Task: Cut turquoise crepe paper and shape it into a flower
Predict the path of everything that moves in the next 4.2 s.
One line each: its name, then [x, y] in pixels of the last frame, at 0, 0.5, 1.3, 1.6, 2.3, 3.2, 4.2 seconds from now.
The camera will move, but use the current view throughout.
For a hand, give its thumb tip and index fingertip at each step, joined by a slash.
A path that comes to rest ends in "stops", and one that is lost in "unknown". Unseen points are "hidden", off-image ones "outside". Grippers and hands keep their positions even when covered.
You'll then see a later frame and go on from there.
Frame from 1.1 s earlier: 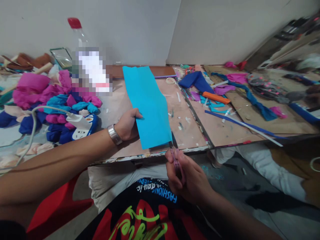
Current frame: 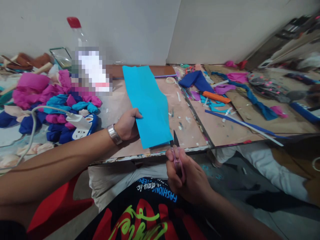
right hand: [180, 146]/[168, 159] [179, 146]/[170, 160] [177, 146]/[171, 161] [175, 147]/[169, 160] [180, 144]/[168, 156] [180, 149]/[161, 151] [179, 148]/[170, 156]

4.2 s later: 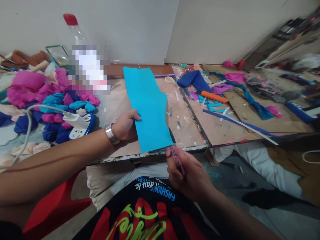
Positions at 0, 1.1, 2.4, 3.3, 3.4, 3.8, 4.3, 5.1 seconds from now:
left hand: [142, 119]/[158, 111] [143, 113]/[156, 110] [141, 115]/[155, 109] [141, 115]/[156, 108] [141, 115]/[155, 108] [140, 113]/[154, 106] [140, 115]/[157, 109] [141, 120]/[159, 115]
right hand: [176, 147]/[168, 155] [177, 147]/[163, 158] [176, 151]/[163, 158] [173, 151]/[166, 161] [173, 150]/[165, 160] [173, 152]/[165, 163] [174, 150]/[165, 160] [177, 147]/[167, 165]

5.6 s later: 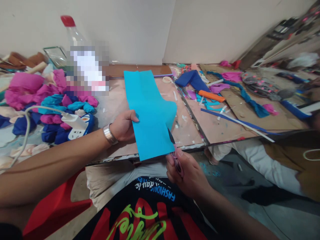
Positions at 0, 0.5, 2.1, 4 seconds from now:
turquoise crepe paper sheet: [150, 114] [150, 114] hidden [151, 121]
pink-handled scissors: [175, 153] [174, 153] [176, 155] [171, 146]
right hand: [176, 146]/[170, 164] [174, 146]/[172, 164] [176, 153]/[178, 175] [163, 165]/[165, 145]

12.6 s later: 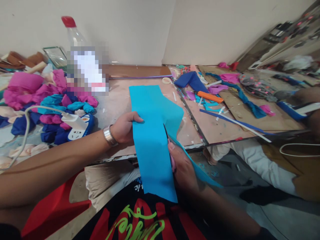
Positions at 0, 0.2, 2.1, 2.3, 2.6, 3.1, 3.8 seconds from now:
left hand: [143, 120]/[159, 120] [142, 121]/[159, 119] [144, 111]/[159, 119] [144, 117]/[161, 121] [145, 120]/[161, 124] [144, 121]/[161, 122] [148, 121]/[162, 123]

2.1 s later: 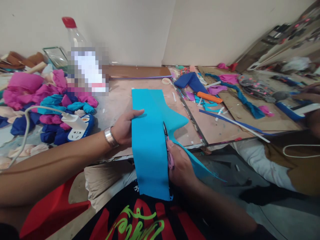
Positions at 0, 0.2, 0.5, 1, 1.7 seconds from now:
left hand: [144, 111]/[159, 120] [144, 117]/[161, 122] [145, 121]/[160, 124] [143, 121]/[161, 122] [148, 121]/[161, 123]

